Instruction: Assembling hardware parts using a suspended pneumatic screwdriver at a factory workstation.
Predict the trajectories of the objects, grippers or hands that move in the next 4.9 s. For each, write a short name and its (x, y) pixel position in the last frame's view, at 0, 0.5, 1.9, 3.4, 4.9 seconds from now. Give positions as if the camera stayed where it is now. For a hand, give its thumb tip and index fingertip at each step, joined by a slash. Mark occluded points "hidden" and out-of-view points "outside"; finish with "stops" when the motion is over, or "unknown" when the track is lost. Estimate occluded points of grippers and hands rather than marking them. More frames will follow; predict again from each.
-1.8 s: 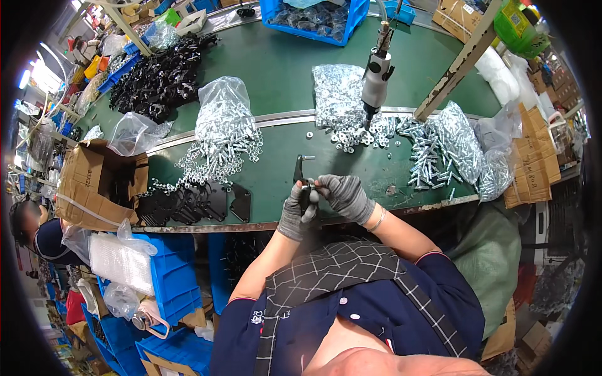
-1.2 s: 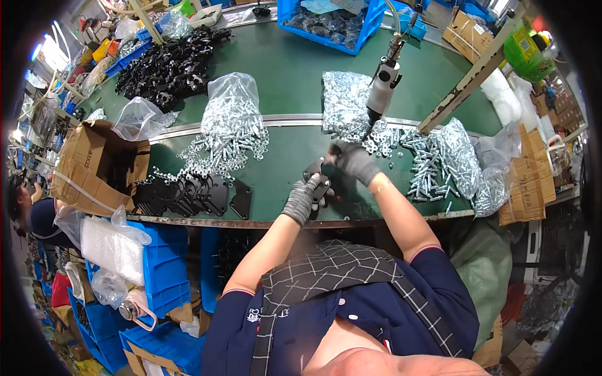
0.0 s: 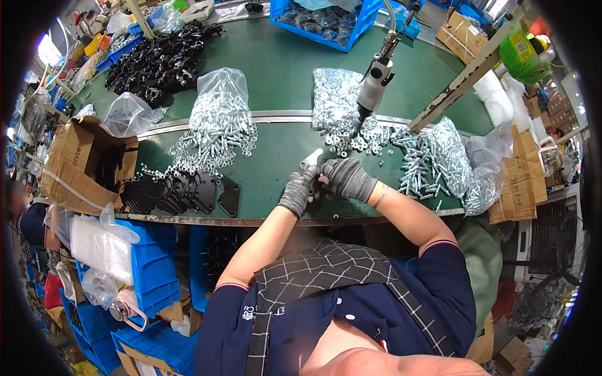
pneumatic screwdriver: (374, 86) (374, 86) (341, 148) (375, 90) (375, 90)
black metal plate: (229, 196) (229, 196) (229, 196) (217, 176) (299, 179)
left hand: (315, 165)/(318, 174) (314, 166)/(318, 174) (316, 165)/(320, 169) (222, 184)/(221, 183) (292, 181)/(309, 183)
right hand: (322, 181)/(327, 173) (320, 177)/(326, 168) (322, 155)/(331, 132) (396, 162)/(396, 160) (321, 195)/(322, 191)

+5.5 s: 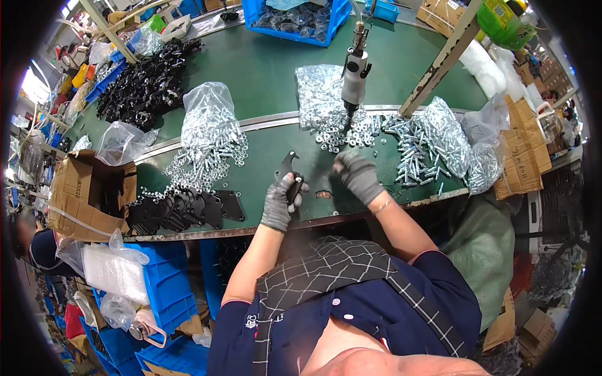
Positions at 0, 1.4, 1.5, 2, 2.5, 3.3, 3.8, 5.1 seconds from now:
pneumatic screwdriver: (355, 80) (355, 80) (355, 80) (356, 81) (336, 138) (328, 150) (356, 120) (362, 80)
black metal plate: (289, 175) (304, 168) (304, 168) (304, 168) (304, 168) (305, 168) hidden hidden
left hand: (289, 174)/(301, 180) (309, 169)/(312, 180) (308, 168)/(313, 180) (309, 167)/(316, 178) (307, 168)/(315, 174) (309, 168)/(315, 173) (234, 230)/(234, 223) (288, 184)/(292, 193)
right hand: (335, 166)/(337, 160) (318, 180)/(319, 173) (317, 180)/(321, 172) (361, 71)/(368, 68) (324, 139)/(324, 117) (320, 152)/(320, 130) (353, 119)/(359, 97) (402, 159)/(400, 150)

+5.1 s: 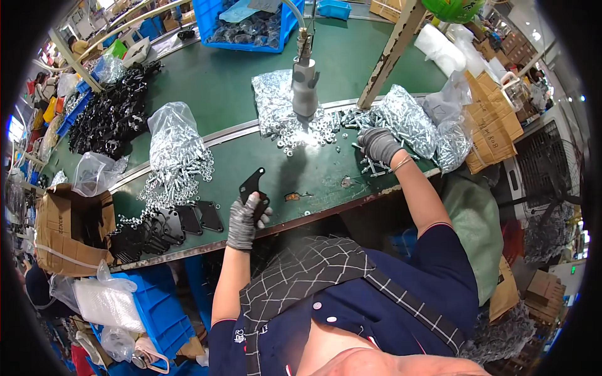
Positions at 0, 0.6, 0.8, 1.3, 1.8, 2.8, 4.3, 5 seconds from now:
black metal plate: (253, 190) (259, 184) (254, 183) (255, 187) (258, 187) (262, 187) (276, 170) (276, 170)
silver bolt: hidden (280, 181) (273, 185) (270, 196) (270, 198) (274, 196) hidden hidden
left hand: (255, 192)/(261, 199) (259, 184)/(273, 192) (251, 187)/(267, 188) (250, 192)/(266, 187) (251, 194)/(269, 188) (257, 193)/(275, 188) (280, 171)/(288, 181) (280, 170)/(288, 178)
right hand: (367, 150)/(364, 142) (284, 184)/(280, 177) (283, 184)/(279, 181) (279, 198)/(274, 194) (279, 198)/(277, 193) (282, 192)/(283, 197) (290, 179)/(288, 174) (312, 82)/(331, 70)

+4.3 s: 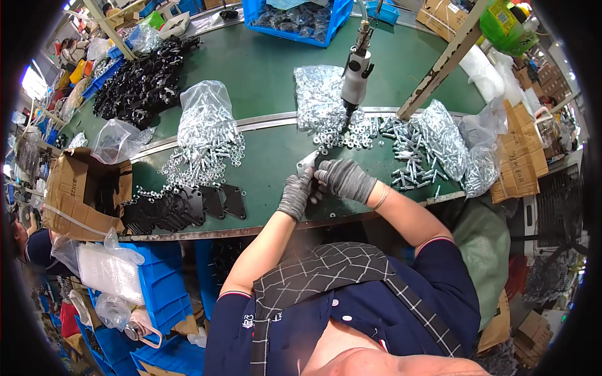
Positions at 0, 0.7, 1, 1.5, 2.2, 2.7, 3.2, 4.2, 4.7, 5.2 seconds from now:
pneumatic screwdriver: (356, 80) (356, 80) (346, 90) (338, 141) (343, 113) (353, 90) stops
black metal plate: (308, 166) (308, 167) (308, 167) (308, 169) (271, 208) hidden hidden hidden hidden hidden
pile of loose silver bolts: (414, 155) (414, 155) (414, 155) (414, 155) (414, 155) (406, 157) (397, 140) (388, 151) (380, 147) (378, 149)
left hand: (312, 168)/(318, 179) (312, 168)/(318, 177) (311, 166)/(316, 176) (311, 168)/(318, 179) (272, 216)/(276, 208) (230, 249)/(224, 250) (240, 245)/(228, 249) (241, 250)/(231, 252) (242, 248)/(232, 251) (250, 253)/(241, 250)
right hand: (322, 178)/(320, 173) (360, 85)/(381, 77) (329, 97)/(335, 78) (320, 153)/(327, 127) (347, 137)/(352, 107) (418, 170)/(440, 169) (378, 155)/(401, 147) (409, 146)/(417, 136) (387, 153)/(393, 137) (393, 145)/(397, 132)

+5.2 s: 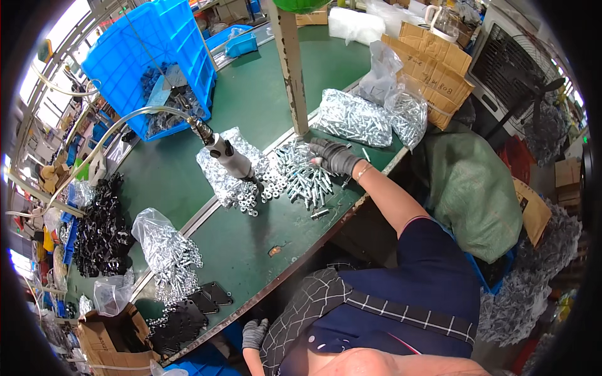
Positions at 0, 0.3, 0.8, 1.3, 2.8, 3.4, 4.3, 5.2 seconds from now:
black metal plate: (217, 293) (217, 293) (217, 293) (217, 293) (203, 293) (231, 268) (248, 254) (254, 234)
silver bolt: hidden hidden hidden hidden hidden hidden (260, 259) (266, 235)
pile of loose silver bolts: (303, 174) (316, 174) (309, 174) (318, 170) (290, 188) stops
left hand: (265, 320)/(259, 321) (255, 319)/(254, 315) (233, 293)/(210, 291) (244, 228)/(219, 216) (211, 294)/(199, 296) (231, 272)/(240, 269) (252, 268)/(260, 258) (255, 234)/(266, 236)
right hand: (313, 160)/(310, 146) (348, 147)/(346, 135) (330, 163)/(328, 152) (280, 174)/(275, 159) (243, 291)/(224, 284) (331, 209)/(330, 202) (272, 257)/(267, 254) (274, 221)/(275, 218)

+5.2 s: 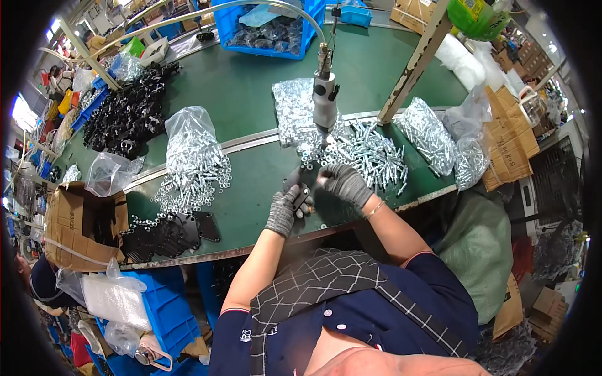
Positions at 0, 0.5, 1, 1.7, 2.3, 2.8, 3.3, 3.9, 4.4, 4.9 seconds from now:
pneumatic screwdriver: (325, 102) (325, 102) (325, 102) (325, 99) (318, 153) (315, 162) (327, 116) (324, 99) stops
black metal plate: hidden hidden hidden hidden hidden hidden hidden (192, 216) (281, 199) (280, 200)
left hand: (296, 184)/(304, 192) (298, 186)/(306, 193) (298, 185)/(305, 190) (299, 183)/(306, 189) (299, 184)/(305, 189) (290, 192)/(296, 196) (218, 231)/(193, 222) (201, 221)/(195, 221) (277, 202)/(290, 206) (273, 205)/(289, 206)
right hand: (319, 182)/(321, 180) (307, 189)/(306, 189) (307, 196)/(312, 192) (315, 105)/(314, 89) (303, 163)/(304, 138) (300, 166)/(304, 145) (314, 125)/(324, 97) (363, 183)/(364, 176) (307, 210)/(305, 204) (304, 212)/(302, 210)

